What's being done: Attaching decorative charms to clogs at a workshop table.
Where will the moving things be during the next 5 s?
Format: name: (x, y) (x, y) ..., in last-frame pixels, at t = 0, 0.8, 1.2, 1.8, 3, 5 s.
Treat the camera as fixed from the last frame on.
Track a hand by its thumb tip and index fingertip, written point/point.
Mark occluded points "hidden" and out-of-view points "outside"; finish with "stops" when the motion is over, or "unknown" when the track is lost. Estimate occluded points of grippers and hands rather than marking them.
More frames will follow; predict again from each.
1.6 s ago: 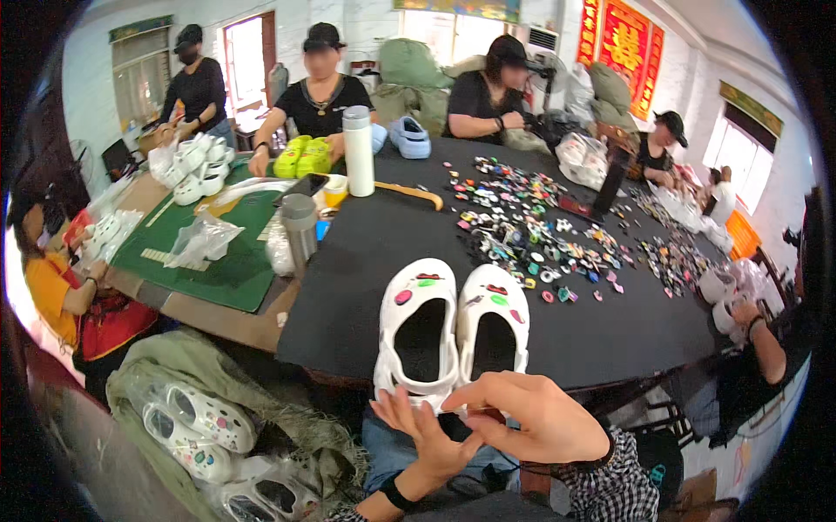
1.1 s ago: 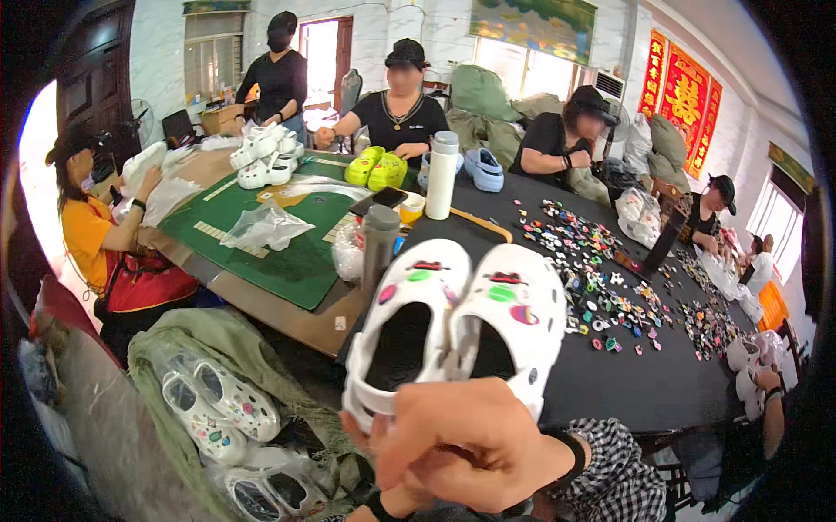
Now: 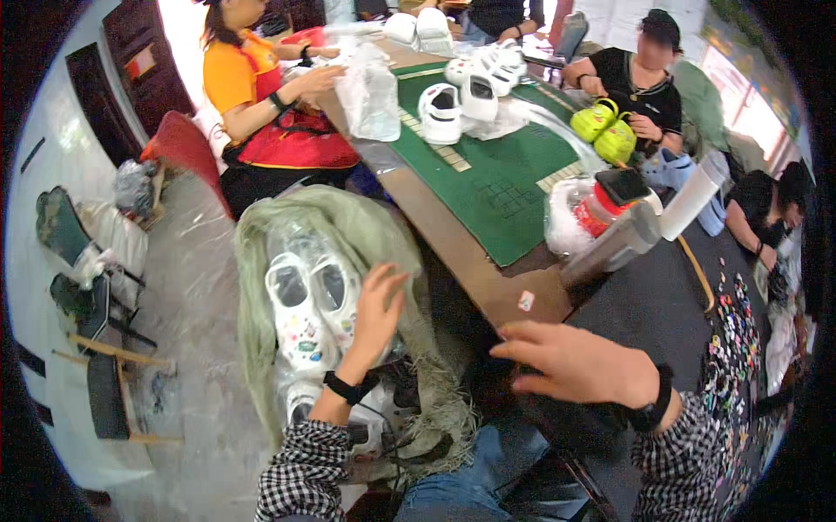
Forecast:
clear plastic bag: (313, 290) (326, 308) (343, 336) (720, 435) (677, 453) (547, 389)
white clog with donut and football charms: (340, 300) (352, 312) (378, 351) (695, 417) (618, 412) (581, 502)
white clog with green comic and cupcake charms: (297, 311) (303, 317) (314, 319) hidden (696, 424) (663, 466)
left hand: (401, 294)/(402, 275) (294, 293)/(293, 297) (283, 307)/(277, 302) (684, 395)/(718, 363) (579, 510)/(611, 474) (460, 287)/(467, 265)
right hand: (519, 385)/(503, 350) (494, 484)/(488, 459) (470, 472)/(461, 444) (558, 519)/(623, 496) (644, 498)/(672, 472) outside

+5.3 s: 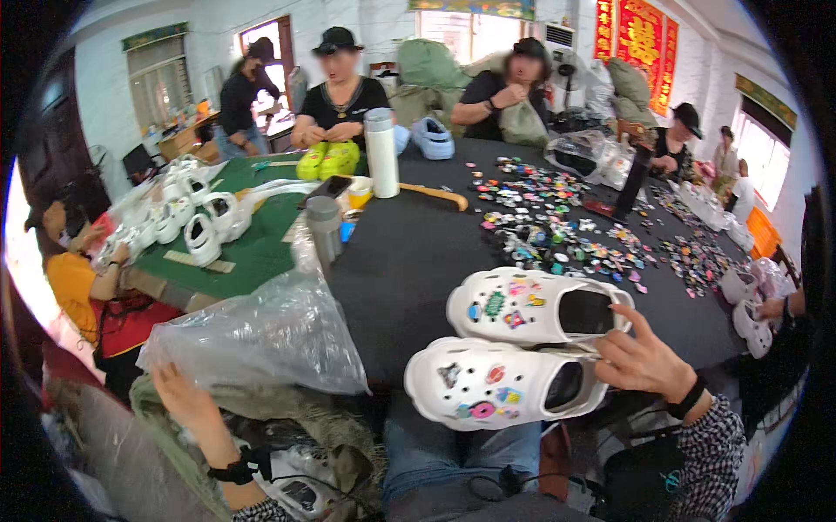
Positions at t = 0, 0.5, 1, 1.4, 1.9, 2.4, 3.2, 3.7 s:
clear plastic bag: (261, 339) (160, 243) (232, 266) stops
white clog with donut and football charms: (503, 385) (466, 363) (466, 347) (442, 338) (414, 331) (417, 331) (425, 347) (426, 346)
white clog with green comic and cupcake charms: (536, 308) (520, 295) (522, 296) (514, 292) (524, 308) (525, 323) (496, 340) (497, 343)
left hand: (157, 369)/(160, 350) (208, 216)/(201, 195) (269, 298)/(273, 289) (295, 330)/(297, 314) (473, 417)/(440, 363) (468, 401)/(435, 362) (393, 396)/(405, 416) (411, 398)/(413, 387)
right hand: (607, 366)/(612, 366) (580, 344)/(585, 342) (565, 373)/(564, 347) (535, 380)/(529, 342) (502, 401)/(496, 347) (556, 406)/(584, 328) (486, 439)/(512, 407) (486, 447)/(509, 418)

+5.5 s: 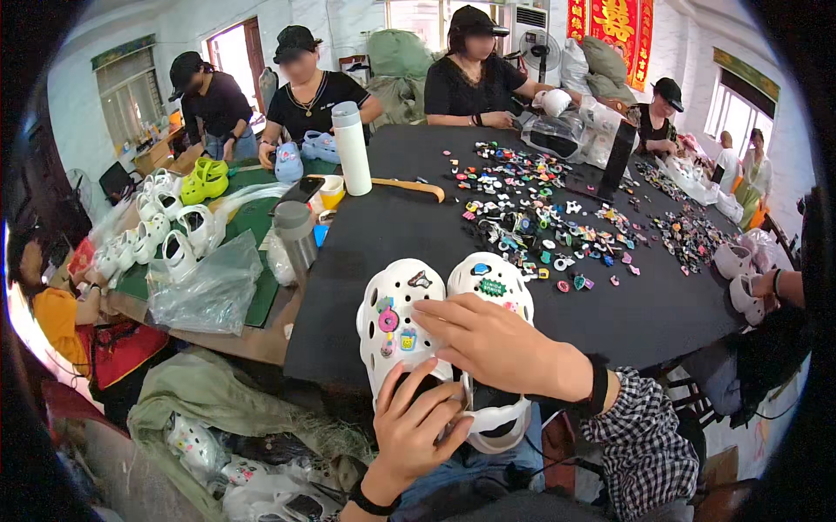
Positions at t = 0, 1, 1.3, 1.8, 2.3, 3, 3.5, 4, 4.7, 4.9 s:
white clog with donut and football charms: (405, 333) (409, 328) (418, 311) (415, 311) (407, 330) (388, 290) (405, 268) (398, 277) stops
white clog with green comic and cupcake charms: (494, 333) (494, 333) (494, 333) (497, 324) (489, 336) (465, 304) (467, 311) stops
left hand: (471, 413)/(456, 409) (475, 414)/(453, 399) (474, 387)/(451, 384) (469, 395)/(448, 395) (404, 403)/(381, 346) (367, 332)/(351, 295) (458, 366)/(443, 326) (453, 382)/(449, 346) (462, 379)/(448, 344) (462, 379)/(449, 345)
right hand: (450, 351)/(428, 320) (426, 324)/(417, 305) (427, 315)/(421, 297) (487, 351)/(471, 311) (497, 374)/(503, 318) (485, 340)/(479, 281) (552, 312)/(542, 276) (534, 261)/(525, 247) (525, 291)/(521, 277) (532, 281)/(526, 271)

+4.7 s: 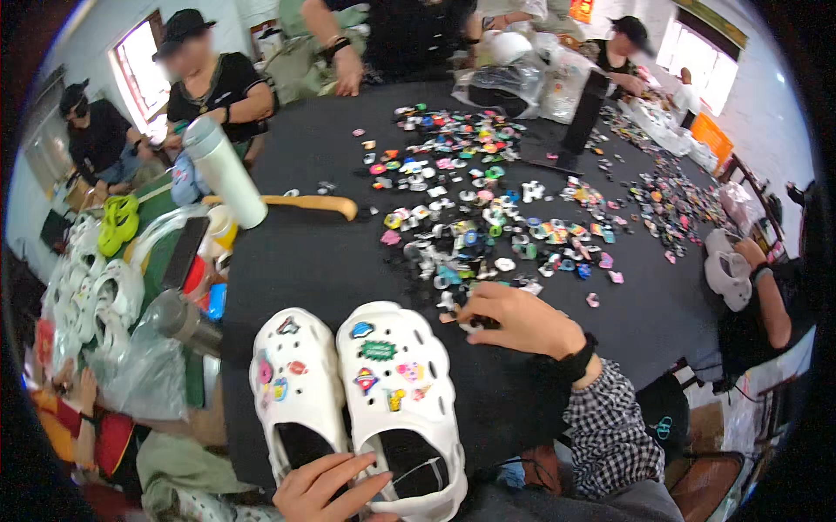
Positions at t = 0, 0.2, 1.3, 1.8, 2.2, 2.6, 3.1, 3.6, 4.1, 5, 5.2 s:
small brown charm: (447, 317) (447, 317) (447, 317) (449, 315) (472, 300) (480, 299) (473, 303) (481, 327) (421, 359) (433, 342) (441, 344)
left hand: (403, 515)/(380, 479) (402, 512)/(381, 479) outside/(390, 509) (401, 498)/(404, 477) (395, 496)/(399, 480) (392, 498)/(399, 482) (401, 509)/(405, 487) (396, 505)/(404, 484) (399, 504)/(406, 480) (407, 505)/(410, 483) (405, 508)/(406, 489)
right hand: (476, 340)/(469, 322) (484, 325)/(475, 312) (502, 286)/(491, 261) (469, 325)/(455, 314) (474, 291)/(469, 288) (482, 289)/(471, 284) (478, 303)/(467, 295) (489, 322)/(472, 325) (412, 372)/(414, 357) (421, 352)/(430, 340) (425, 353)/(433, 342)

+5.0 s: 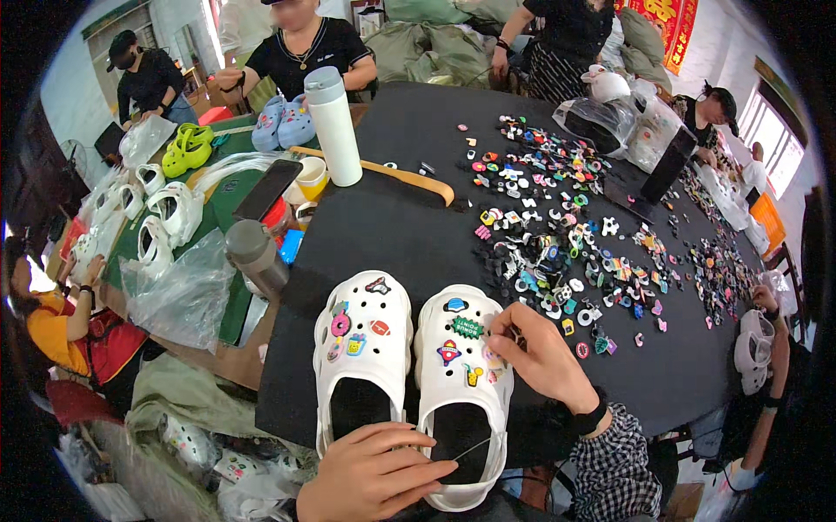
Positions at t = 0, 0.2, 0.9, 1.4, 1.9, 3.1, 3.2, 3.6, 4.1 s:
white clog with donut and football charms: (363, 359) (362, 360) (377, 368) (366, 366) (363, 378) (358, 399) (354, 395) (357, 395) (362, 396)
small brown charm: (507, 335) (513, 339) (541, 300) (510, 306) (516, 317) (524, 326) stops
left hand: (441, 488)/(455, 465) (441, 489)/(450, 469) (395, 462)/(406, 452) (398, 426)/(367, 392) (419, 463)/(393, 426) (431, 479)/(399, 453) (426, 480)/(395, 450) (418, 479)/(391, 440) (419, 479)/(393, 442)
right hand: (492, 343)/(502, 334) (496, 344)/(503, 336) (530, 308)/(521, 295) (514, 313)/(505, 299) (499, 335)/(493, 309) (461, 397)/(447, 381) (456, 405)/(451, 390) (415, 398)/(444, 384) (443, 382)/(476, 373)

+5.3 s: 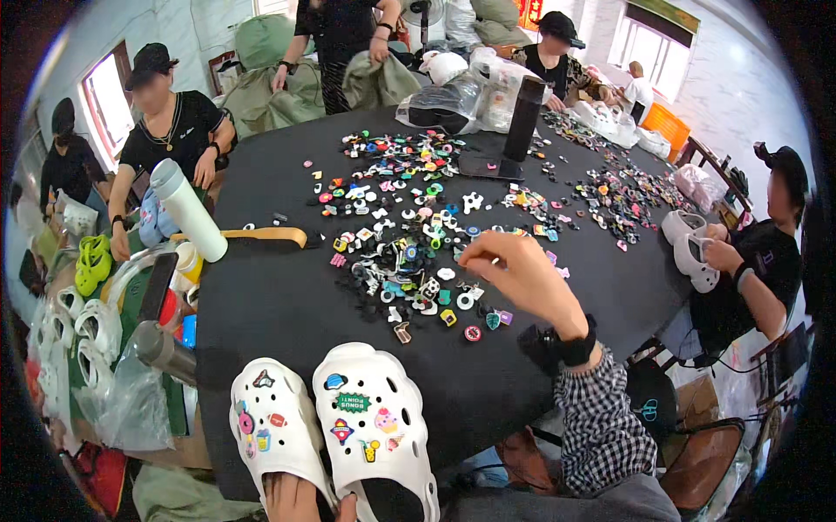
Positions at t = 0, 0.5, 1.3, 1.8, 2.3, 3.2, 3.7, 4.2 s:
white clog with donut and football charms: (278, 437) (277, 434) (277, 429) (280, 432) (277, 436) (285, 450) (306, 473) (300, 470)
small white and green charm: hidden hidden hidden (521, 243) (519, 249) (430, 436) (410, 472) outside
left hand: (350, 501)/(316, 477) (348, 499)/(313, 473) (344, 501)/(309, 474) (347, 502)/(311, 473) (348, 501)/(311, 472) (362, 497)/(334, 483) (381, 500)/(362, 496) (376, 495)/(356, 492)
right hand: (469, 271)/(466, 268) (454, 271)/(458, 265) (551, 260)/(553, 255) (525, 253)/(523, 244) (524, 247)/(521, 244) (442, 438)/(429, 433) (425, 472)/(414, 468) (405, 520)/(396, 517)

